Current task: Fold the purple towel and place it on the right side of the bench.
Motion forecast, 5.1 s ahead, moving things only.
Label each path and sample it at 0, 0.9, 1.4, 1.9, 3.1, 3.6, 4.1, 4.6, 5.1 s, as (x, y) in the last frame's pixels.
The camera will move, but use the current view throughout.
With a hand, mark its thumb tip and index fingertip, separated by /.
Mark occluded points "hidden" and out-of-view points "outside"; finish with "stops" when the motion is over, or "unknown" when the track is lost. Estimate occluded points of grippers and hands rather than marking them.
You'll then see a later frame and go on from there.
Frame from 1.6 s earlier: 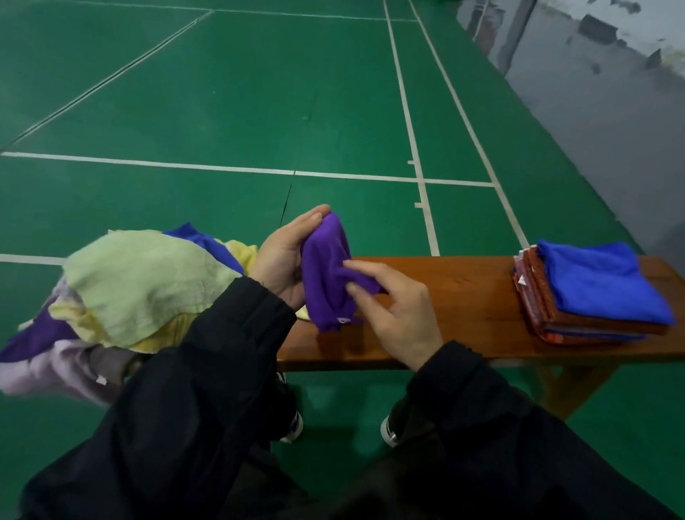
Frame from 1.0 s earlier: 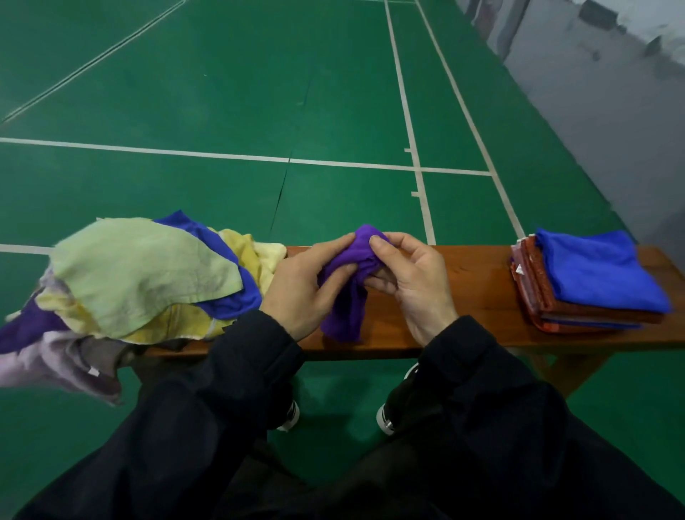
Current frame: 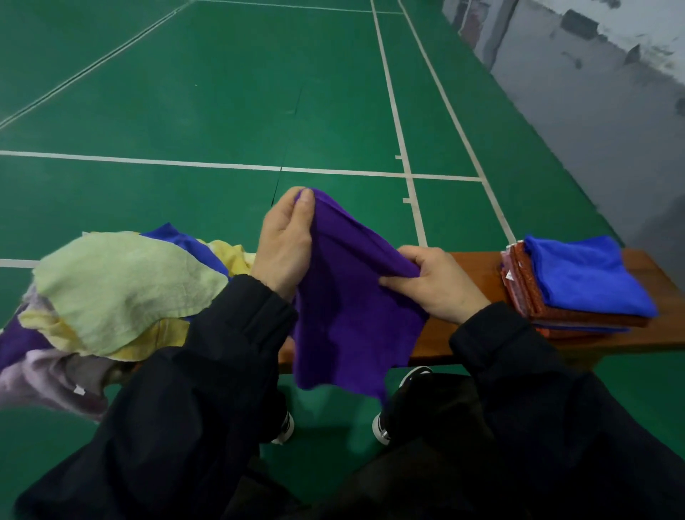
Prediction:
purple towel: (351, 300) (387, 310) (389, 290) (381, 281) (390, 302) (400, 299) (404, 288) (405, 288) (404, 280)
left hand: (311, 193)/(319, 212) (319, 343)/(322, 340) (313, 266)/(311, 273) (314, 261)/(307, 267) (344, 367)/(348, 349) (371, 373)/(373, 355) (391, 308)/(393, 312) (377, 265)/(376, 272) (379, 254)/(368, 266)
right hand: (380, 279)/(384, 275) (473, 354)/(473, 347) (467, 269)/(466, 271) (446, 259)/(447, 269) (369, 406)/(359, 336) (412, 354)/(399, 344) (414, 333)/(416, 300) (429, 268)/(429, 285) (429, 265)/(436, 281)

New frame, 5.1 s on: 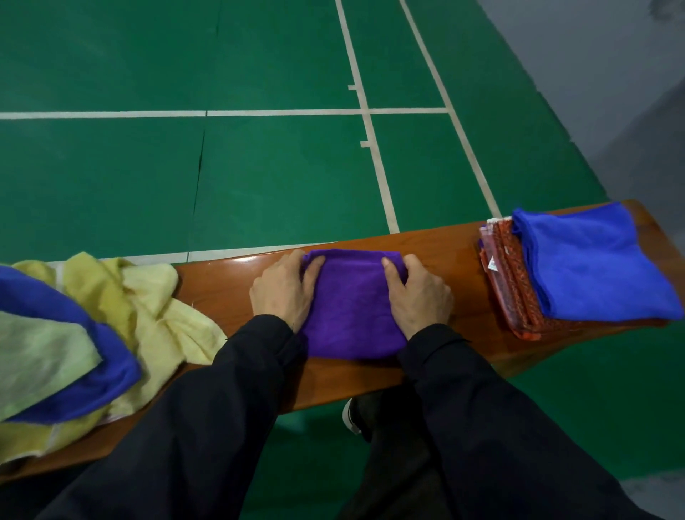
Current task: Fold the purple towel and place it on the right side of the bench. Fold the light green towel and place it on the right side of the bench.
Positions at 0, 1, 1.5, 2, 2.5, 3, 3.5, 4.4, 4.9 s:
purple towel: (352, 305) (353, 320) (470, 295) (557, 255) (559, 245) (598, 254) stops
light green towel: (41, 359) (41, 359) (41, 359) (41, 359) (41, 359) (41, 359) outside (239, 388) (254, 356)
left hand: (320, 254)/(308, 270) (312, 305)/(296, 273) (451, 283)/(463, 259) (567, 273)/(547, 233) (558, 282)/(550, 276) (318, 302)/(328, 302) (27, 425)/(2, 405) (163, 322)/(176, 311) (249, 329)/(239, 307)
right hand: (389, 259)/(400, 279) (377, 294)/(398, 268) (539, 285)/(572, 254) (635, 256)/(650, 236) (620, 262)/(612, 248) (377, 281)/(371, 283) (116, 381)/(110, 384) (198, 350)/(154, 333) (292, 315)/(266, 310)

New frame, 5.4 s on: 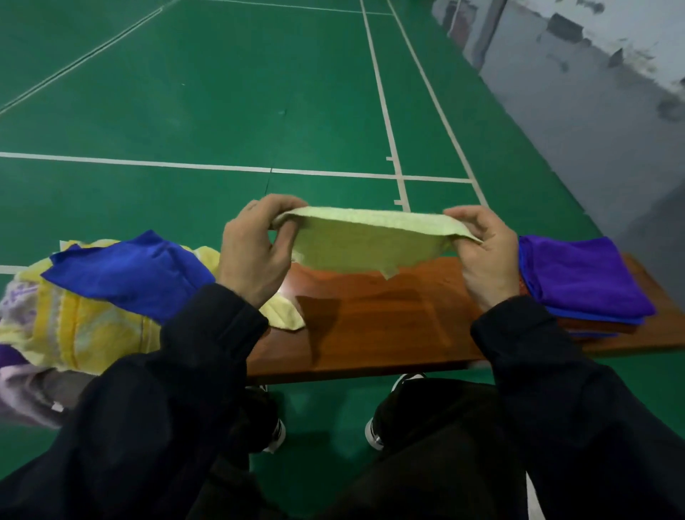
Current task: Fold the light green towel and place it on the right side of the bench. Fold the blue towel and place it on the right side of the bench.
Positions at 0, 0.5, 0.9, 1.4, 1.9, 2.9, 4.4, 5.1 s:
light green towel: (375, 238) (362, 324) (367, 309) (367, 308) (365, 309) (407, 320) (584, 253) (578, 273)
left hand: (291, 218)/(301, 208) (308, 347)/(311, 341) (311, 284)/(305, 291) (321, 296)/(313, 283) (334, 377)/(337, 349) (391, 319)/(392, 317) (556, 251)/(560, 235) (480, 263)/(483, 267)
right hand: (444, 233)/(443, 216) (431, 335)/(426, 332) (420, 283)/(422, 300) (415, 290)/(429, 270) (386, 336)/(373, 320) (410, 330)/(405, 337) (623, 236)/(643, 219) (498, 267)/(493, 269)

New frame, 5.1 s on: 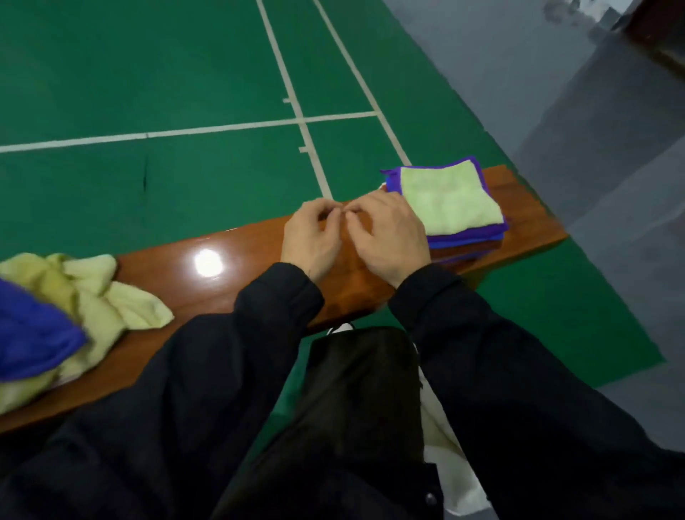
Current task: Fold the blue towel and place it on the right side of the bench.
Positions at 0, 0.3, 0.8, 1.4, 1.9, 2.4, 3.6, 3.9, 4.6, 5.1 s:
blue towel: (32, 335) (32, 335) outside outside (39, 306) (49, 322) (47, 375) (96, 352) (137, 293) (149, 214)
left hand: (336, 210)/(343, 213) (176, 271)/(183, 265) outside outside (104, 274)/(84, 262) (111, 264)/(101, 261) (153, 248)/(137, 257) (124, 272)/(134, 260) (68, 243)/(82, 239) outside
right hand: (351, 212)/(351, 215) (192, 260)/(193, 265) (57, 343)/(59, 347) outside (118, 214)/(118, 208) (103, 269)/(114, 227) (148, 275)/(96, 231) (202, 241)/(187, 252) (285, 190)/(265, 179) (314, 106)/(284, 99)

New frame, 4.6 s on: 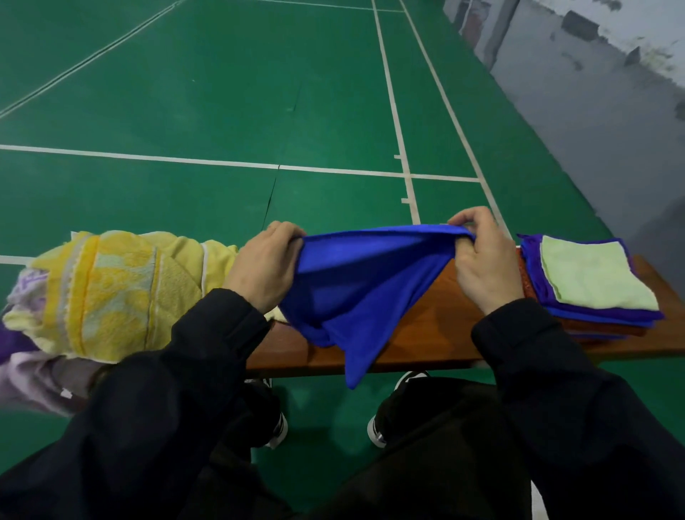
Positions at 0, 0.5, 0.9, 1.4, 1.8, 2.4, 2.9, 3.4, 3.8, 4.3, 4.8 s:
blue towel: (364, 287) (395, 237) (385, 280) (379, 306) (373, 302) (371, 301) (369, 302) (375, 288) (376, 304) (389, 307) (398, 302)
left hand: (296, 239)/(300, 239) (285, 159)/(265, 170) (276, 307)/(287, 297) (295, 297)/(300, 295) (300, 252)/(299, 256) (305, 249)/(299, 260) (307, 253)/(296, 255) (348, 332)/(342, 315) (332, 367)/(341, 358) (333, 372)/(348, 347) (380, 315)/(378, 316)
right hand: (464, 235)/(451, 223) (510, 174)/(489, 166) (503, 306)/(487, 300) (474, 288)/(464, 297) (449, 258)/(446, 264) (442, 253)/(444, 265) (436, 252)/(446, 266) (377, 316)/(367, 295) (374, 358)/(357, 322) (396, 357)/(389, 351) (444, 308)/(432, 319)

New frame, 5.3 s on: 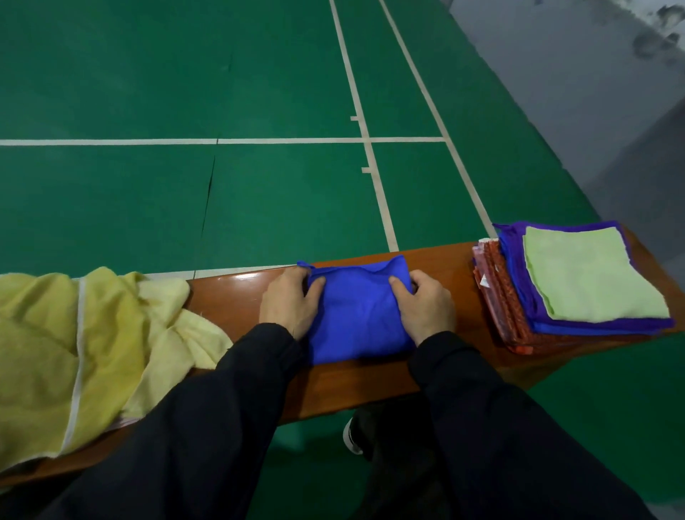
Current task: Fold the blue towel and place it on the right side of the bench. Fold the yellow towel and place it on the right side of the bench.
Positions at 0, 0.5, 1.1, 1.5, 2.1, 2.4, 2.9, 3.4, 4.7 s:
blue towel: (358, 311) (352, 312) (441, 290) (552, 272) (552, 250) stops
yellow patterned towel: (64, 359) (64, 359) (64, 359) (64, 359) (64, 359) (64, 359) (11, 350) outside (311, 344)
left hand: (321, 275)/(313, 283) (319, 292)/(289, 283) (406, 289)/(420, 272) (560, 276)/(533, 248) (523, 276)/(511, 262) (363, 311)/(363, 299) (87, 440)/(46, 419) (66, 407)/(61, 432) (261, 323)/(321, 239)
right hand: (395, 274)/(405, 296) (386, 288)/(409, 280) (505, 271)/(540, 232) (633, 243)/(654, 227) (553, 282)/(542, 278) (391, 303)/(383, 301) (119, 413)/(116, 412) (162, 402)/(154, 406) (327, 359)/(316, 372)

